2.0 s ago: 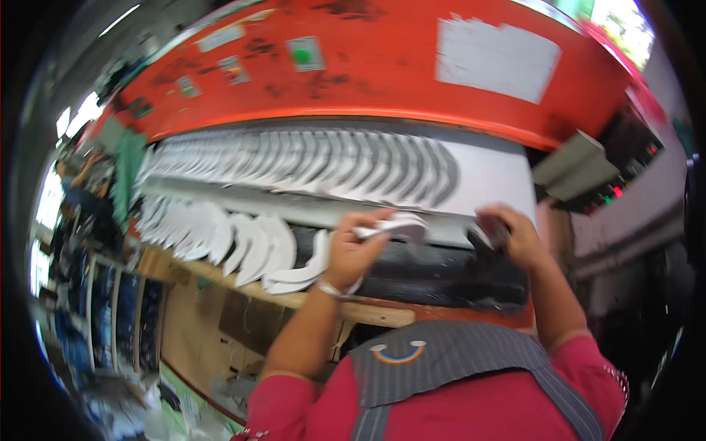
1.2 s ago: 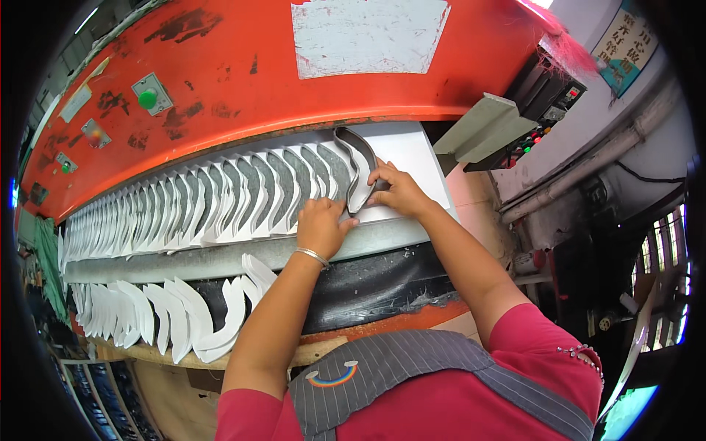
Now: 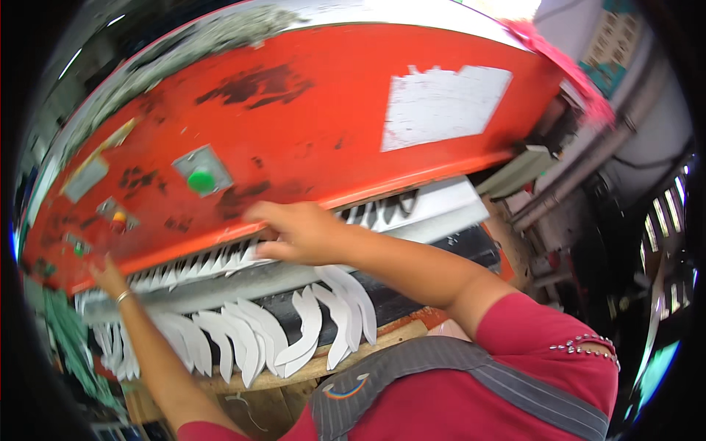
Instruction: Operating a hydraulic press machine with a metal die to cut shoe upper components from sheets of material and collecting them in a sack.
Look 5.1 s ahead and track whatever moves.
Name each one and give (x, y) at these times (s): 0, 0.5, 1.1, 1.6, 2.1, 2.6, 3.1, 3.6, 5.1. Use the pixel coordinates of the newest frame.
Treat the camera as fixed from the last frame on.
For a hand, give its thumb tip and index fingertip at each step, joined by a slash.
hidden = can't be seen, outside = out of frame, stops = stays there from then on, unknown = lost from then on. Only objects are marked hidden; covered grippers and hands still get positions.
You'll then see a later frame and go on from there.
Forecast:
curved metal cutting die: (406, 202) (406, 202) (406, 202) (423, 226) (447, 232) (457, 225) (457, 225) hidden (532, 345)
left hand: (106, 244)/(92, 252) (184, 284)/(174, 265) (399, 334)/(395, 325) (446, 293)/(433, 271) (450, 281)/(437, 264) (357, 250)/(339, 229) (81, 252)/(75, 256) (350, 360)/(349, 340) (487, 362)/(473, 326)
right hand: (265, 252)/(262, 213) (334, 293)/(339, 275) (401, 336)/(397, 328) (439, 228)/(439, 225) (461, 236)/(457, 225) (463, 215)/(466, 204) (207, 212)/(217, 183) (392, 362)/(382, 340) (513, 347)/(486, 326)

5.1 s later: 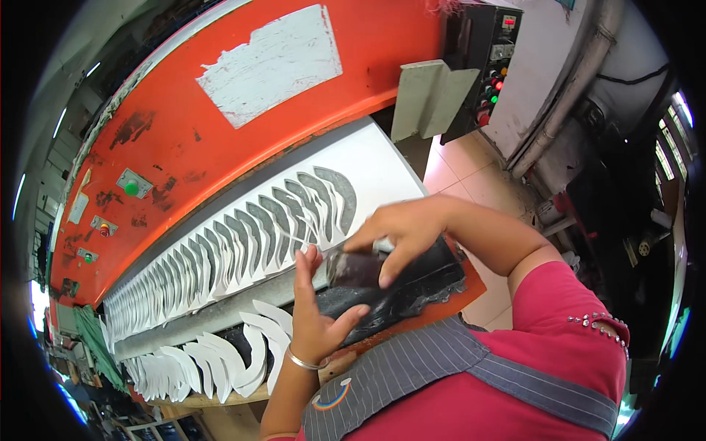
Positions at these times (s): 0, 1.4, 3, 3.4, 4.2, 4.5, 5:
curved metal cutting die: (355, 270) (368, 208) (321, 152) (321, 152) (321, 152) (321, 152) (348, 169)
small stack of white curved pieces: hidden (316, 310) (312, 297) stops
left hand: (361, 303)/(308, 253) (286, 356)/(293, 349) (137, 228)/(133, 224) (84, 273)/(79, 276) (324, 303)/(315, 287) (329, 305)/(315, 297) (340, 330)/(330, 321)
right hand: (387, 284)/(353, 259) (387, 224)/(372, 198) (262, 225)/(259, 198) (123, 208)/(125, 190) (322, 301)/(325, 286) (330, 289)/(335, 275) (362, 172)/(371, 167)

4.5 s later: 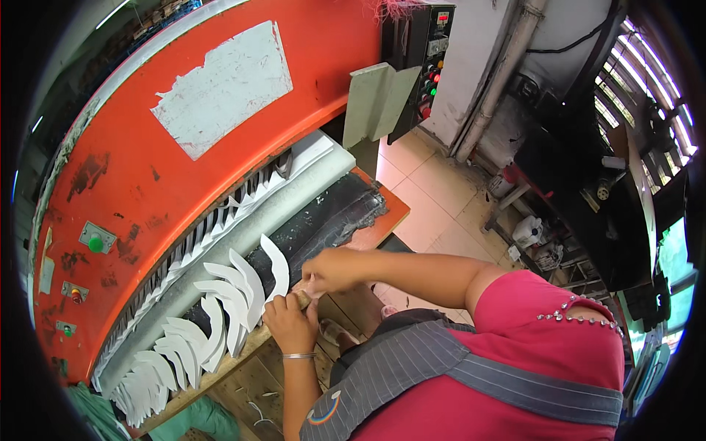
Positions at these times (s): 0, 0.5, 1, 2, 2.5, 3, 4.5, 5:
curved metal cutting die: (284, 165) (301, 177) (321, 174) (271, 167) hidden hidden (377, 315) (383, 317)
left hand: (312, 307)/(298, 303) (332, 327)/(319, 321) (343, 221)/(328, 208) (99, 319)/(95, 324) (89, 366)/(86, 362) (325, 327)/(311, 309) (399, 326)/(350, 288) (398, 337)/(362, 312)
right hand: (312, 292)/(312, 279) (313, 177)/(320, 170) (338, 174)/(334, 165) (180, 257)/(181, 235) (111, 282)/(111, 264) (242, 289)/(244, 276) (423, 321)/(384, 309) (402, 294)/(378, 282)

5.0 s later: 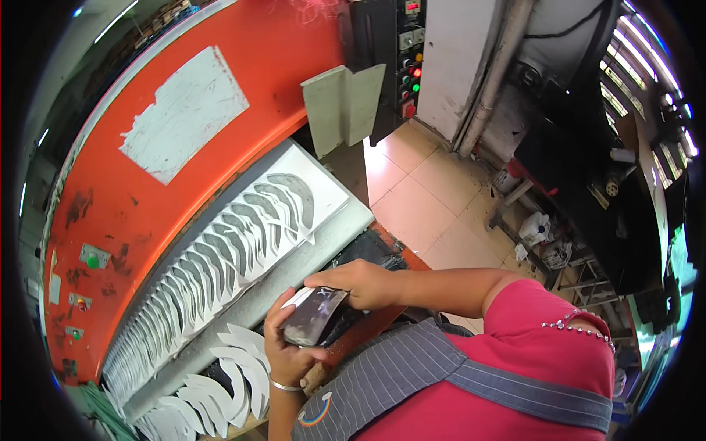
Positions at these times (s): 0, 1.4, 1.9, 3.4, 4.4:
curved metal cutting die: (314, 316) (316, 170) (315, 173) hidden hidden
small stack of white curved pieces: (296, 299) (253, 290) stops
left hand: (321, 337)/(288, 309) (335, 213)/(318, 202) (336, 217)/(318, 202) (91, 384)/(94, 388) (308, 362)/(292, 345)
right hand: (339, 295)/(308, 281) (342, 190)/(330, 174) (344, 191)/(328, 175) (98, 339)/(91, 318) (247, 358)/(241, 342)

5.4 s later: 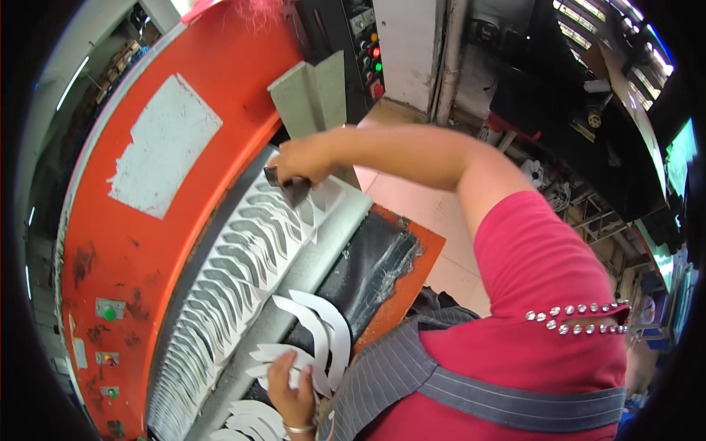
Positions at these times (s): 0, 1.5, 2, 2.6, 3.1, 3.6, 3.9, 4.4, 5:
curved metal cutting die: (289, 185) (312, 330) (272, 228) stops
small stack of white curved pieces: hidden (271, 342) (260, 380) (293, 358) hidden hidden hidden hidden hidden
large bunch of white curved pieces: (256, 417) (256, 417) (256, 417) (256, 417) (238, 439) (244, 432) (242, 435) (237, 435) (237, 430)
left hand: (310, 369)/(293, 353) (269, 369)/(262, 361) (286, 424)/(273, 432) (301, 404)/(300, 392) outside (211, 437)/outside (220, 435)/(222, 435) (228, 433)/(226, 424) (221, 430)/(229, 417)
right hand: (312, 183)/(293, 183) (317, 294)/(294, 285) (287, 237)/(275, 225) (316, 303)/(320, 283) (274, 351)/(282, 344) (271, 390)/(277, 363) (251, 401)/(254, 382) (253, 417)/(247, 390) (258, 416)/(251, 389)

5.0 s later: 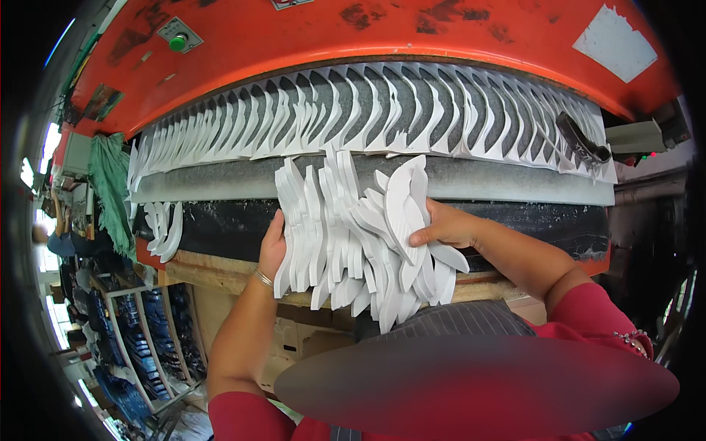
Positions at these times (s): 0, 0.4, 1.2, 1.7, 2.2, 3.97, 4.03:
large bunch of white curved pieces: (359, 237) (387, 227) (287, 346) outside outside outside outside
left hand: (281, 209)/(313, 203) (337, 219)/(369, 213) (269, 359)/(274, 325) outside outside outside outside
right hand: (411, 244)/(396, 203) (443, 232)/(409, 195) (322, 294)/(301, 282) outside (298, 432)/(301, 431) outside outside

